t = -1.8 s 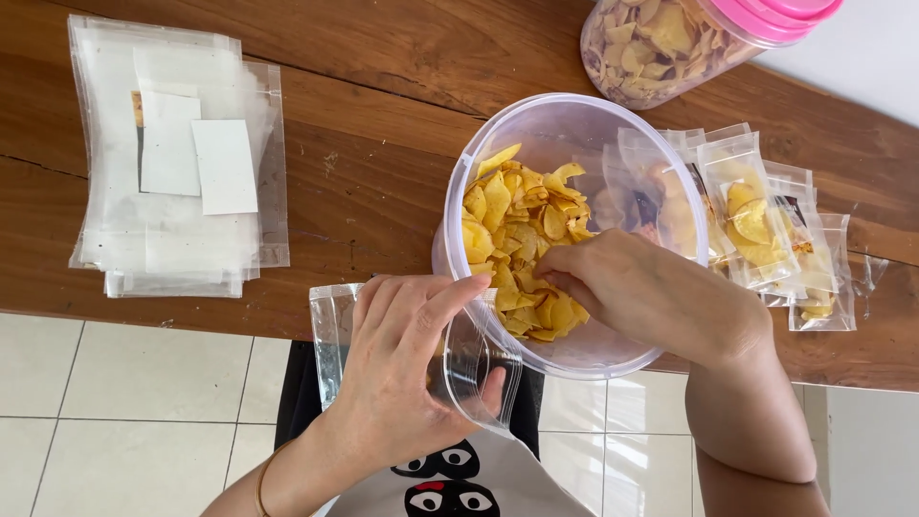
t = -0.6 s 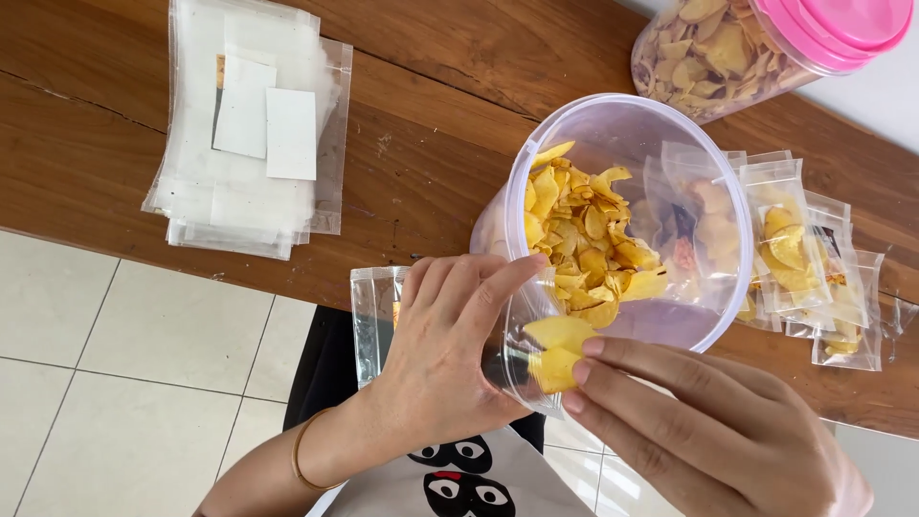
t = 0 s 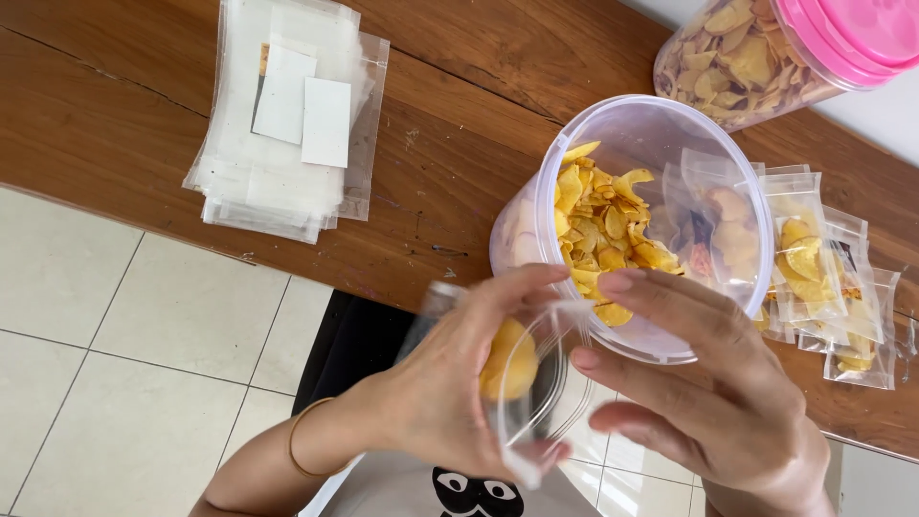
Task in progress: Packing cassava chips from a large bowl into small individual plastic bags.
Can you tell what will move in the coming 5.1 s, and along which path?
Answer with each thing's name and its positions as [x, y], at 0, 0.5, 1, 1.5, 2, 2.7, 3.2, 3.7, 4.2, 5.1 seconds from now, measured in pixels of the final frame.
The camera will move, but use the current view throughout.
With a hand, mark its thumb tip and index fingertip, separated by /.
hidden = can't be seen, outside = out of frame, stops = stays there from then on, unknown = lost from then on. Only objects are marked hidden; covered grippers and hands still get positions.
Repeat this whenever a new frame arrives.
clear zip bag for chips: [510, 371] [581, 360] [622, 397] [716, 480] [817, 450] [909, 399] [858, 300] [844, 306] stops
clear zip bag with white label: [327, 124] [327, 124] [327, 124] [327, 124] [327, 124] [327, 124] [327, 124] [327, 124] [327, 124] [332, 102]
left hand: [563, 442]/[557, 287] [562, 337]/[598, 330] [633, 381]/[639, 360] [748, 465]/[768, 447] [900, 406]/[895, 412] [894, 401]/[863, 385] [848, 381]/[857, 358] [898, 450]/[917, 452] [632, 393]/[613, 416] [192, 161]/[170, 91]
right hand: [600, 414]/[589, 353] [655, 368]/[689, 297] [681, 392]/[673, 363] [798, 484]/[770, 466] [903, 441]/[849, 427] outside [884, 295]/[896, 292] outside [810, 378]/[784, 356] [356, 175]/[357, 186]

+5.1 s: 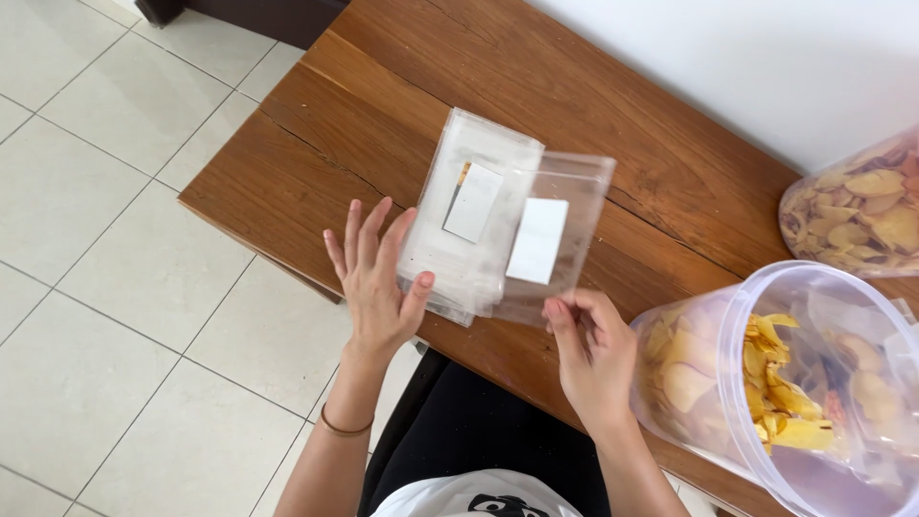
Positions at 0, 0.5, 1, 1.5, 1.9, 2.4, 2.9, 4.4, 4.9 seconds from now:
clear zip bag with white label: [543, 238] [610, 417] outside outside outside outside [698, 477] outside [753, 498]
left hand: [435, 276]/[416, 212] [588, 386]/[589, 311] outside/[782, 496] outside outside outside outside outside [745, 508]/[752, 470]
right hand: [556, 304]/[552, 311] outside/[630, 501] outside outside outside outside outside outside [785, 460]/[782, 422]

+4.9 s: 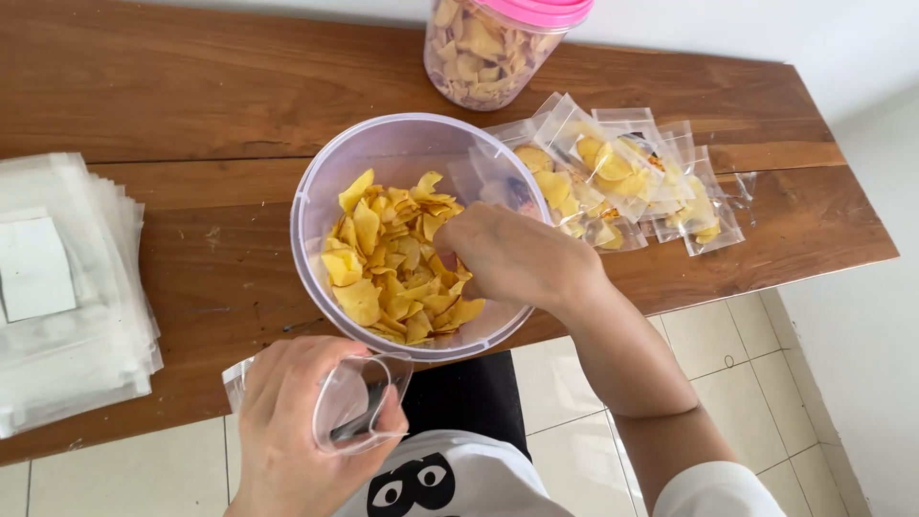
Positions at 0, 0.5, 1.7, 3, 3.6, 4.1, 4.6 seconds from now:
clear zip bag with white label: [327, 395] [274, 378] [296, 375] [271, 379] [280, 373] [273, 375] [289, 369]
small yellow cassava chip: hidden hidden hidden hidden [459, 247] [307, 351] hidden
left hand: [388, 387]/[360, 354] [351, 356]/[310, 317] [375, 360]/[318, 307] [357, 350]/[285, 313] [361, 350]/[294, 308] [372, 353]/[303, 304] [370, 351]/[303, 306]
right hand: [473, 296]/[454, 267] [453, 232]/[441, 224] [455, 270]/[436, 263] [397, 270]/[404, 249] [425, 265]/[391, 233] [349, 376]/[329, 347] [471, 293]/[438, 258]

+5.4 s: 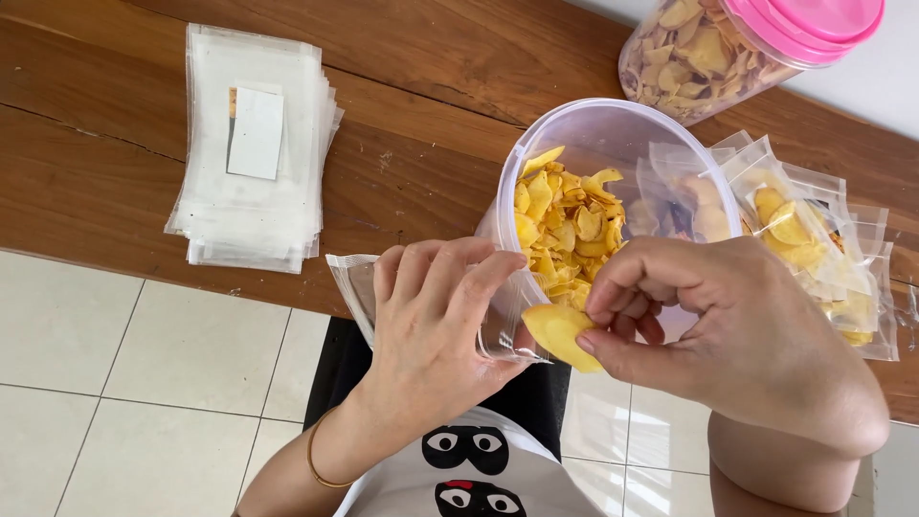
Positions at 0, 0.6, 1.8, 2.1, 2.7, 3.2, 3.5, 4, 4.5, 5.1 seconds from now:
clear zip bag with white label: [445, 309] [466, 326] [475, 315] [472, 314] [471, 313] [468, 313] [474, 312] [470, 314] stops
yellow cassava chip: [563, 335] [491, 335] [489, 323] hidden hidden hidden hidden hidden hidden hidden
yellow cassava chip: hidden hidden [611, 262] [542, 319] [483, 322] hidden hidden hidden hidden hidden
round yellow cassava chip: hidden hidden hidden hidden hidden hidden hidden [577, 283] [475, 318] hidden
left hand: [538, 318]/[512, 261] [555, 344]/[514, 271] [540, 325]/[511, 266] [546, 320]/[511, 266] [537, 322]/[502, 262] [532, 321]/[501, 264] [534, 319]/[506, 263] [535, 322]/[501, 261] [529, 326]/[491, 263] [527, 324]/[492, 263]
right hand: [582, 339]/[599, 337] [523, 329]/[535, 315] [638, 252]/[625, 246] [555, 314]/[571, 299] [570, 276]/[565, 240] [573, 263]/[574, 261] [544, 280]/[522, 243] [621, 308]/[635, 286] [571, 308]/[553, 269] [590, 234]/[578, 213]

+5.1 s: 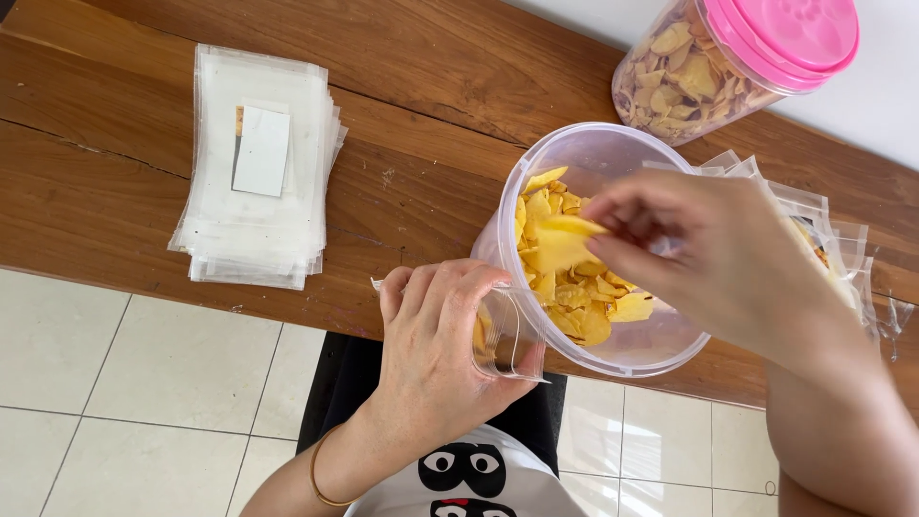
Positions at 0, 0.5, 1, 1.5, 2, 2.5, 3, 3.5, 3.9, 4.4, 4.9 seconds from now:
yellow cassava chip: [566, 241] [544, 337] [510, 344] [475, 333] hidden hidden hidden hidden hidden hidden hidden
round yellow cassava chip: hidden hidden hidden hidden hidden hidden [616, 253] [505, 345] [491, 363] [474, 320] hidden
left hand: [534, 340]/[501, 280] [547, 340]/[505, 291] [561, 359]/[507, 301] [503, 332]/[494, 289] [523, 332]/[511, 291] [527, 336]/[515, 293] [523, 335]/[497, 276] [563, 359]/[472, 284] [547, 372]/[503, 311] [519, 338]/[484, 288] [536, 340]/[501, 297]
right hand: [595, 251]/[583, 231] [570, 363]/[587, 354] [530, 362]/[543, 349] [579, 283]/[568, 247] [527, 223]/[541, 203] [523, 244]/[538, 273] [641, 297]/[663, 223] [534, 378]/[557, 359] [516, 415]/[492, 389] [533, 280]/[523, 272] [616, 357]/[607, 324]

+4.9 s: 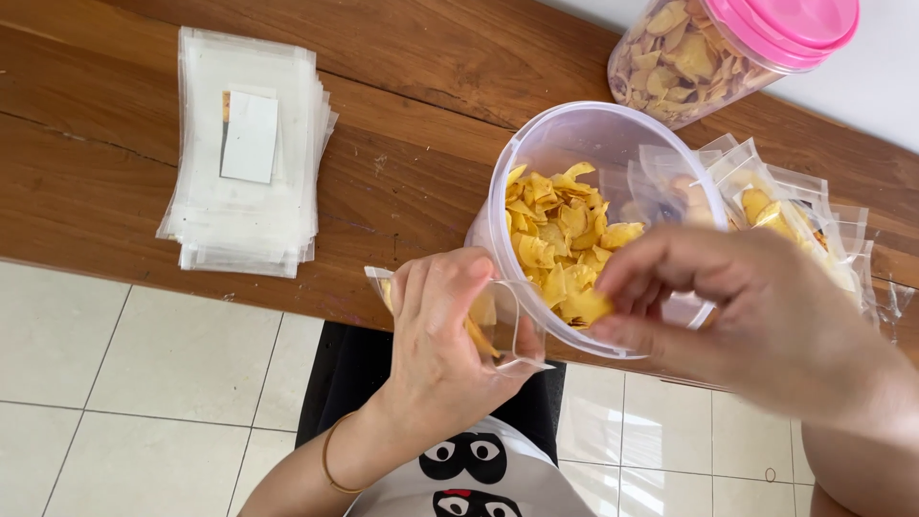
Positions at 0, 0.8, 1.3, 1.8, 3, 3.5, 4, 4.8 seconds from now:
clear zip bag with white label: [467, 319] [461, 395] [567, 462] [599, 463] [634, 496] [762, 463] [762, 424] [691, 312]
left hand: [528, 323]/[492, 279] [536, 370]/[496, 353] [604, 475]/[603, 398] [599, 439]/[600, 405] [645, 478]/[654, 464] [782, 415]/[787, 418] [749, 314]/[741, 272] [676, 272]/[704, 251]
right hand: [607, 338]/[598, 305] [515, 503]/[489, 413] [632, 460]/[625, 426] [688, 488]/[724, 405] [669, 476]/[660, 465] [837, 438]/[774, 424] [802, 443]/[799, 409] [725, 307]/[714, 304]

